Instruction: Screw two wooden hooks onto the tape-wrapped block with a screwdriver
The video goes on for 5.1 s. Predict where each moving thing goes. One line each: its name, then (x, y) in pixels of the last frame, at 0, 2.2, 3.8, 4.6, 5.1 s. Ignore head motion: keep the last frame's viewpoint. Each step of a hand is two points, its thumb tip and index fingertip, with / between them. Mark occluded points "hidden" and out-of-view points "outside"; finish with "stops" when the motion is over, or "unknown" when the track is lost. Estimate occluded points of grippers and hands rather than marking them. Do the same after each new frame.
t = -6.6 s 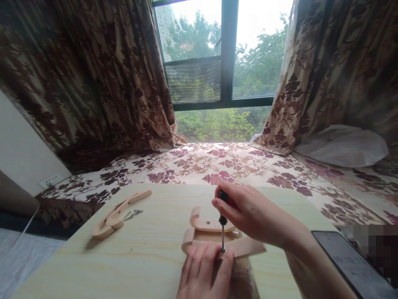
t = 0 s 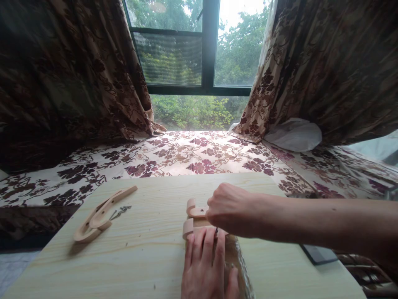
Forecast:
black-handled screwdriver: (217, 223) (216, 222) (218, 212) (219, 211) (222, 203)
right hand: (218, 222)/(223, 228) (223, 218)/(218, 221) (208, 195)/(210, 203) (207, 194)/(210, 201) (221, 205)/(216, 200)

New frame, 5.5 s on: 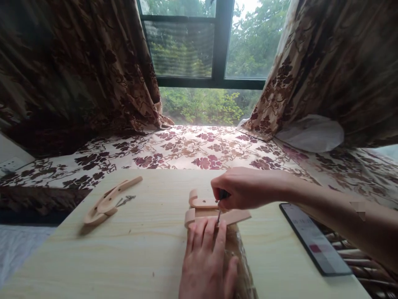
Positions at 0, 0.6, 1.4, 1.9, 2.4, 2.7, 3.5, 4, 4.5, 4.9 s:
black-handled screwdriver: (221, 201) (222, 205) (223, 208) (222, 207) (224, 206) (224, 205) (223, 204) (222, 205) (222, 205) (230, 207)
right hand: (224, 204)/(222, 204) (226, 206)/(221, 205) (231, 204)/(226, 211) (228, 204)/(227, 209) (229, 202)/(230, 209) (233, 203)/(226, 207) (231, 200)/(227, 205) (228, 198)/(227, 203) (227, 197)/(227, 201) (242, 199)/(247, 207)

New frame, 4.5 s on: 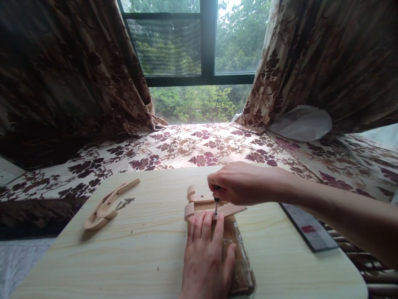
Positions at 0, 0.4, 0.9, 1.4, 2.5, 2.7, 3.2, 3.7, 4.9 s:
black-handled screwdriver: (216, 198) (224, 199) (216, 187) (226, 196) (221, 191) (216, 194) (226, 195) (216, 200) (212, 205)
right hand: (221, 190)/(221, 194) (234, 190)/(240, 197) (215, 194)/(217, 195) (221, 201)/(220, 204) (215, 181)/(223, 198) (212, 184)/(218, 201) (221, 189)/(230, 203) (211, 194)/(220, 205) (208, 199)/(215, 206)

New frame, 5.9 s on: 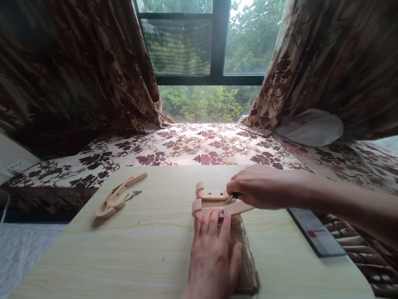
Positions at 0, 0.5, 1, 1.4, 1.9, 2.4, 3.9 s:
black-handled screwdriver: (235, 195) (232, 199) (225, 203) (227, 200) (227, 199) (228, 198) (225, 202)
right hand: (246, 193)/(240, 200) (242, 194)/(240, 206) (230, 198)/(232, 206) (228, 197)/(226, 199) unknown

